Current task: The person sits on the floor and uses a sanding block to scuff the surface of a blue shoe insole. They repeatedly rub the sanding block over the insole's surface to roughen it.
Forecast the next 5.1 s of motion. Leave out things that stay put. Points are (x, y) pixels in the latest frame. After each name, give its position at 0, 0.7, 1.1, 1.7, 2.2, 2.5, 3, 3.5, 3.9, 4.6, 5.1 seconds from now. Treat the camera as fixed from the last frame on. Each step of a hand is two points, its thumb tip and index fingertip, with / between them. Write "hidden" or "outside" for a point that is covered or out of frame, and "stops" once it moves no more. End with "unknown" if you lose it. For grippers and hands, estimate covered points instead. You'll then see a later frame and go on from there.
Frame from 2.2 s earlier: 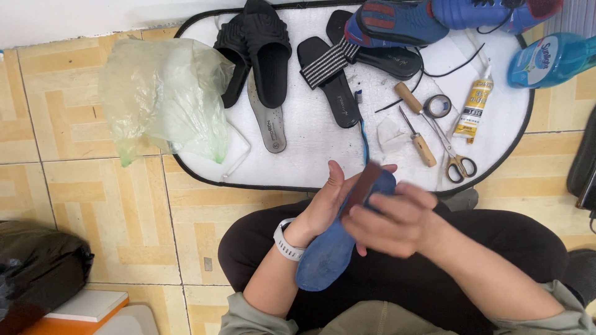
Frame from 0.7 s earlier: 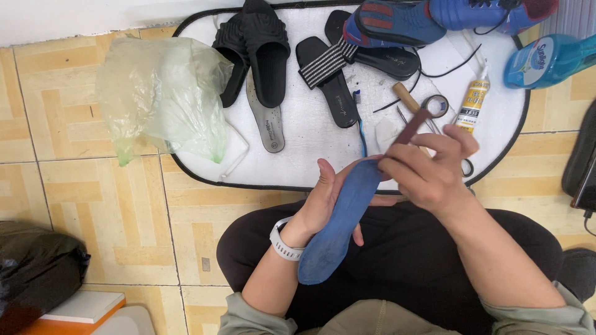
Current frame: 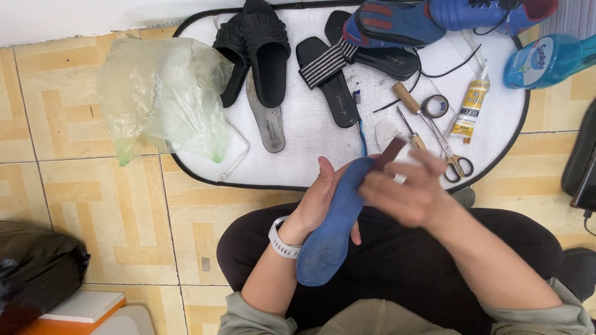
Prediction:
blue shoe insole: (339, 221) (338, 222) (340, 224) (339, 230) (345, 227) (345, 226) (346, 223) (356, 218) (349, 211) (343, 180) (343, 180)
reddish-brown sanding block: (385, 160) (370, 180) (391, 160) (367, 195) (393, 164) (391, 169) (409, 136) (384, 171) (414, 161) (370, 152) (374, 153)
left hand: (319, 155)/(377, 157) (323, 160)/(379, 161) (327, 160)/(383, 161) (328, 163)/(386, 162) (328, 164)/(394, 170) (325, 159)/(395, 164) (323, 159)/(383, 155) (342, 179)/(376, 177) (379, 182)/(372, 154) (365, 167)/(347, 144) (370, 171)/(353, 148)
right hand: (374, 203)/(366, 195) (357, 216)/(351, 213) (364, 200)/(366, 193) (345, 241)/(343, 233) (364, 198)/(361, 193) (362, 204)/(357, 200) (411, 137)/(402, 126) (356, 158)/(360, 168) (438, 105)/(383, 120) (358, 175)/(355, 146) (370, 167)/(363, 148)

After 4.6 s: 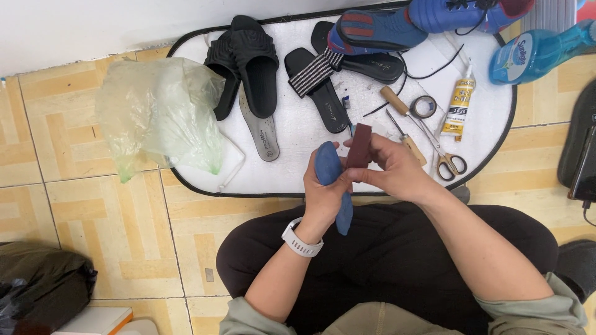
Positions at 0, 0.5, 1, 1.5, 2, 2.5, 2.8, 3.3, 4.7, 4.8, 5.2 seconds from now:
blue shoe insole: (335, 181) (335, 181) (337, 184) (338, 185) (346, 201) (345, 200) (343, 207) (333, 203) (333, 211) stops
reddish-brown sanding block: (359, 152) (363, 153) (370, 161) (371, 162) (364, 168) (392, 140) (370, 165) (338, 189) (339, 176) (341, 171) (335, 182)
left hand: (355, 167)/(338, 146) (361, 171)/(343, 149) (362, 178)/(347, 153) (364, 180)/(349, 154) (372, 186)/(360, 164) (323, 163)/(353, 154) (295, 165)/(364, 172) (301, 160)/(342, 154) (315, 164)/(346, 164) (317, 164)/(348, 162) (319, 157)/(338, 155)
right hand: (349, 175)/(345, 147) (360, 166)/(352, 149) (405, 118)/(393, 114) (407, 109)/(399, 119) (374, 159)/(362, 160) (392, 143)/(377, 122) (360, 177)/(351, 161) (344, 201)/(335, 194) (351, 190)/(338, 183) (350, 189)/(341, 181) (346, 200)/(333, 193)

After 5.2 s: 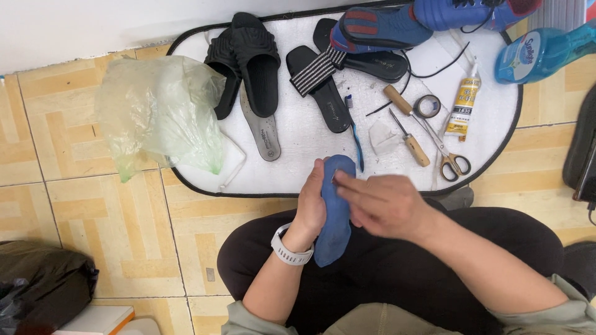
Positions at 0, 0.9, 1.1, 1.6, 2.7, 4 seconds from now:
reddish-brown sanding block: (339, 184) (365, 166) (330, 185) (344, 167) (367, 165) hidden
left hand: (323, 159)/(342, 156) (320, 160)/(360, 168) (317, 159)/(342, 167) (323, 170)/(366, 181) (321, 151)/(361, 164) (343, 185)/(372, 213)
right hand: (350, 203)/(337, 196) (355, 177)/(344, 167) (335, 202)/(324, 186) (348, 183)/(343, 170) (350, 173)/(346, 156) (368, 186)/(353, 205)

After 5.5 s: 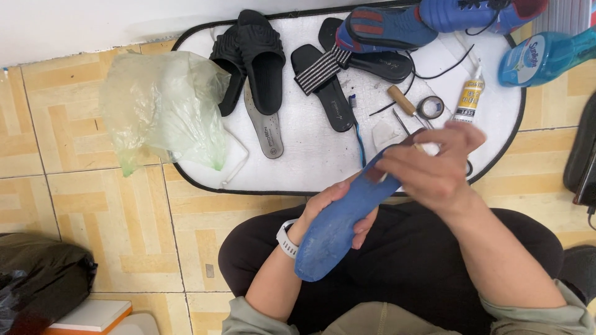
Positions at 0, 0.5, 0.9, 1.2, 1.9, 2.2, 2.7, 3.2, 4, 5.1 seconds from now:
reddish-brown sanding block: (391, 158) (359, 199) (357, 206) (366, 201) (367, 198) (381, 179) (351, 215) (380, 169) (384, 165) (391, 160)
left hand: (345, 175)/(373, 195) (350, 172)/(385, 194) (346, 176)/(383, 171) (340, 168)/(376, 176) (347, 170)/(378, 175) (348, 176)/(375, 160) (348, 173)/(376, 156) (349, 171)/(372, 155) (351, 173)/(379, 158) (344, 168)/(371, 151)
right hand: (389, 169)/(381, 165) (360, 217)/(356, 208) (364, 205)/(361, 205) (378, 209)/(365, 203) (390, 213)/(368, 200) (387, 183)/(378, 181) (347, 231)/(339, 233) (383, 184)/(371, 177) (391, 169)/(378, 167) (392, 148)/(390, 157)

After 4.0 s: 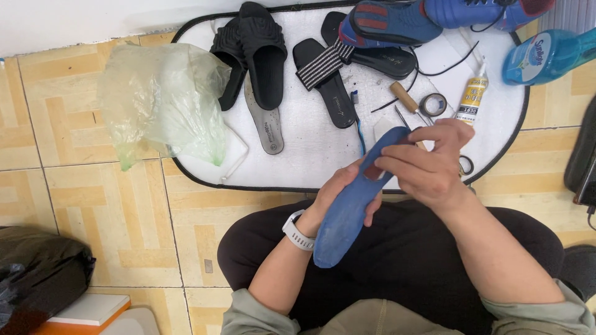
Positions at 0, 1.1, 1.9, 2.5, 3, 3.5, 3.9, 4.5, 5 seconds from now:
blue shoe insole: (354, 197) (346, 199) (343, 199) (341, 199) (347, 200) (347, 198) (343, 198) (341, 199) (341, 202)
reddish-brown sanding block: (386, 160) (394, 155) (382, 171) (362, 192) (396, 149) (360, 197) (360, 196) (366, 187) (366, 187)
left hand: (352, 168)/(381, 154) (345, 163)/(373, 146) (348, 166)/(380, 156) (346, 162)/(385, 156) (354, 166)/(387, 165) (355, 162)/(388, 151) (353, 164)/(382, 140) (339, 161)/(375, 141) (336, 169)/(369, 146)
right hand: (393, 164)/(380, 162) (395, 143)/(393, 153) (389, 171)/(377, 178) (360, 216)/(353, 213) (391, 157)/(384, 158) (347, 210)/(345, 213) (352, 217)/(349, 208) (372, 197)/(362, 190) (362, 204)/(358, 206)

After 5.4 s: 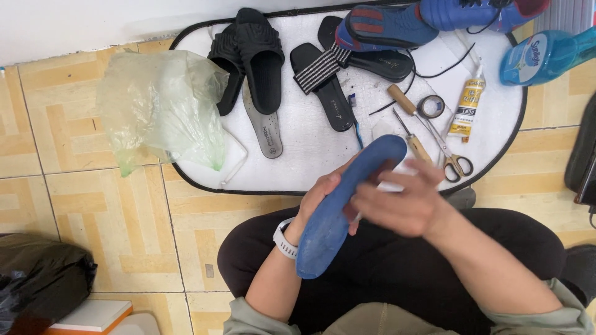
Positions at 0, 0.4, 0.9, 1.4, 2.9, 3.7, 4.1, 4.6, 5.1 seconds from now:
blue shoe insole: (339, 205) (347, 209) (341, 207) (342, 203) (323, 187) (349, 190) (345, 182) stops
reddish-brown sanding block: (367, 188) (388, 157) (352, 203) (389, 157) hidden (403, 159) (373, 167) (383, 166) (376, 168)
left hand: (336, 169)/(375, 157) (348, 176)/(384, 161) (356, 167)/(390, 178) (344, 167)/(378, 166) (311, 153)/(342, 165) (338, 167)/(363, 145) (353, 169)/(356, 158) (359, 170)/(356, 160) (359, 172)/(356, 162)
right hand: (363, 205)/(359, 201) (388, 158)/(379, 155) (350, 226)/(335, 219) (379, 170)/(378, 164) unknown

